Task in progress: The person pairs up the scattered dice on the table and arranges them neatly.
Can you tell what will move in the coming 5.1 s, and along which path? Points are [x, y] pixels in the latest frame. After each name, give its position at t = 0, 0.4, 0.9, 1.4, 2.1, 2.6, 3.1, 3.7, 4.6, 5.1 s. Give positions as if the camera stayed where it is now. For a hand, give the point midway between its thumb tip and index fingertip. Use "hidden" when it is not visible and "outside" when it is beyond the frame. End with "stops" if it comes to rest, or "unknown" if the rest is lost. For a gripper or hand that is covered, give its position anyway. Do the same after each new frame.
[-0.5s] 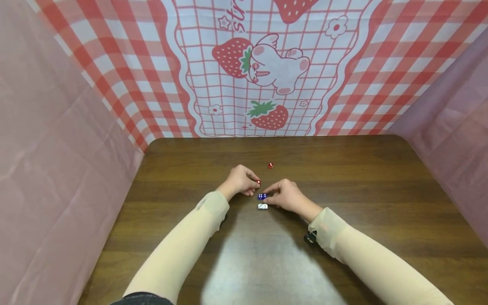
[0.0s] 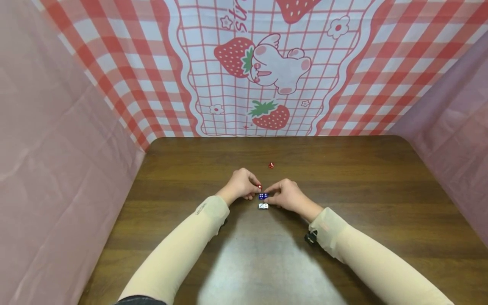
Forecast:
small red die: [271, 165] [271, 165] [271, 165] [271, 165] [271, 165] [271, 165] [270, 165] [268, 172] [265, 186] [265, 187]
right hand: [268, 197] [268, 197] [268, 197] [271, 196] [277, 171] [275, 166] [274, 166] [272, 172] [269, 187] [268, 188]

